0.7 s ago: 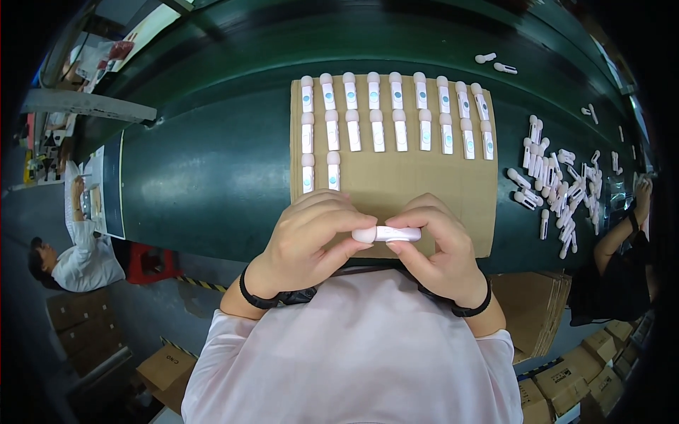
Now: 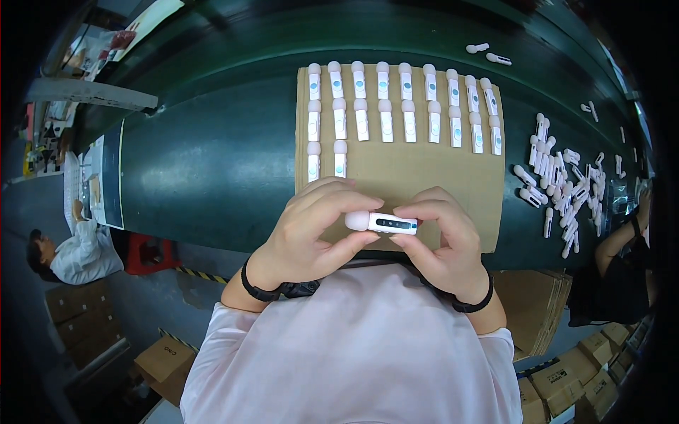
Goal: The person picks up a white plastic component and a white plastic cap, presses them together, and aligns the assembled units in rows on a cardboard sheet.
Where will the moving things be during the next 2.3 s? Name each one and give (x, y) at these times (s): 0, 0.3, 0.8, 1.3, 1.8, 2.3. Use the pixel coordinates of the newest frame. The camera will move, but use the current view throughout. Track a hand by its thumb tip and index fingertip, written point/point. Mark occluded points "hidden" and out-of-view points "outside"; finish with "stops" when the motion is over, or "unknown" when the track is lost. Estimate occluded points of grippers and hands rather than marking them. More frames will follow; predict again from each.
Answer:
small white wand-shaped device with rounded cap: (382, 223) (377, 224) (379, 216) (375, 171) (367, 168) (366, 162)
left hand: (373, 232)/(372, 207) (371, 233)/(377, 211) (370, 224)/(374, 202) (318, 194)/(316, 175) (309, 177)/(297, 150) (289, 160)/(276, 130)
right hand: (394, 236)/(399, 213) (388, 236)/(395, 212) (388, 226)/(397, 208) (387, 190)/(383, 173) (380, 198)/(373, 181) (407, 211)/(400, 189)

